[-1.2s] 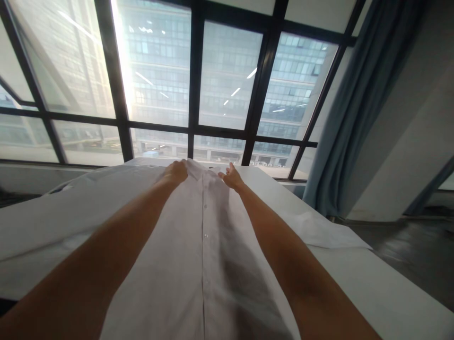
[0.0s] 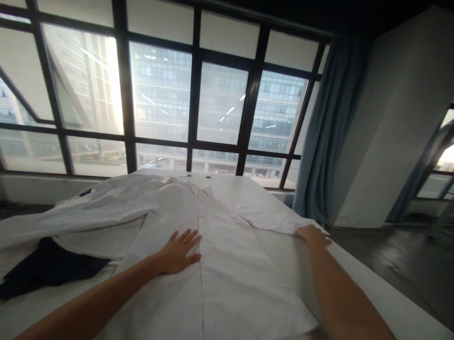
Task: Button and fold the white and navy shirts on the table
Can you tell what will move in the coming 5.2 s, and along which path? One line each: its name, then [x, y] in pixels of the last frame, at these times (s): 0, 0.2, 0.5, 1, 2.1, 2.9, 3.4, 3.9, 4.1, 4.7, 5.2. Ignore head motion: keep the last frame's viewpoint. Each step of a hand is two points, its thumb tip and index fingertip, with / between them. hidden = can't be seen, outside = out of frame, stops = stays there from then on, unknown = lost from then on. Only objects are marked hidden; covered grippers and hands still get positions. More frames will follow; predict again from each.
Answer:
white button-up shirt: hidden hidden [200, 256] [192, 263] [194, 267] [199, 262] [201, 261] [194, 259] [194, 255] [189, 258] [189, 258]
left hand: [202, 255]/[202, 238] [202, 257]/[202, 239] [187, 223]/[192, 224] [171, 253]/[169, 243] [159, 292]/[170, 269] [176, 271]/[184, 250] [176, 275]/[185, 252] unknown

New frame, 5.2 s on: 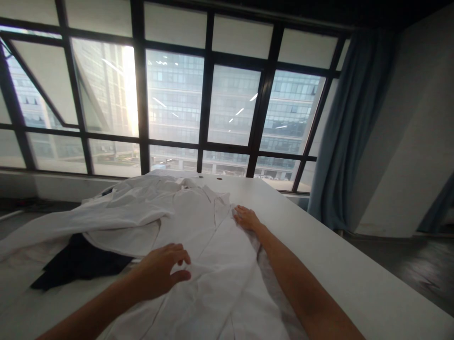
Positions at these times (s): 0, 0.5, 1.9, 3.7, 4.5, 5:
white button-up shirt: [207, 260] [207, 261] [223, 275] [222, 273] [224, 265] [221, 264]
left hand: [189, 280]/[192, 271] [199, 292]/[210, 266] [205, 249]/[209, 252] [201, 202]/[195, 196] [191, 189]/[189, 192] [198, 191]/[192, 195]
right hand: [236, 216]/[235, 209] [237, 215]/[239, 209] [261, 228]/[257, 231] [266, 301]/[276, 291] [270, 295]/[284, 290] [260, 237]/[267, 244]

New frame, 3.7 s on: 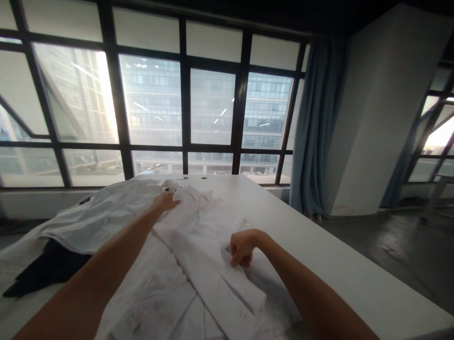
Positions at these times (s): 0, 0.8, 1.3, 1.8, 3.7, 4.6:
white button-up shirt: [199, 260] [201, 254] [200, 254] [196, 237] [211, 238] [203, 241]
left hand: [180, 201]/[175, 196] [171, 190]/[169, 193] [178, 191]/[173, 196] [182, 181]/[182, 191] [195, 190]/[193, 195] [193, 196]/[193, 195]
right hand: [231, 274]/[240, 265] [234, 269]/[247, 263] [232, 224]/[239, 230] [216, 200]/[222, 204] [235, 200]/[236, 199] [224, 198]/[224, 194]

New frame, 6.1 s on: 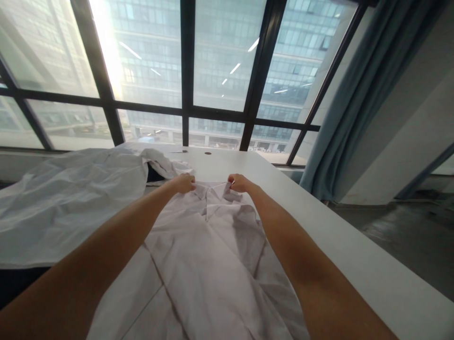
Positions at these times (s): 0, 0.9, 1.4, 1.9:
left hand: [195, 188]/[195, 183] [185, 194]/[183, 189] [184, 197]/[182, 186] [174, 189]/[177, 188]
right hand: [232, 188]/[227, 184] [227, 194]/[229, 193] [228, 197]/[231, 189] [218, 209]/[226, 213]

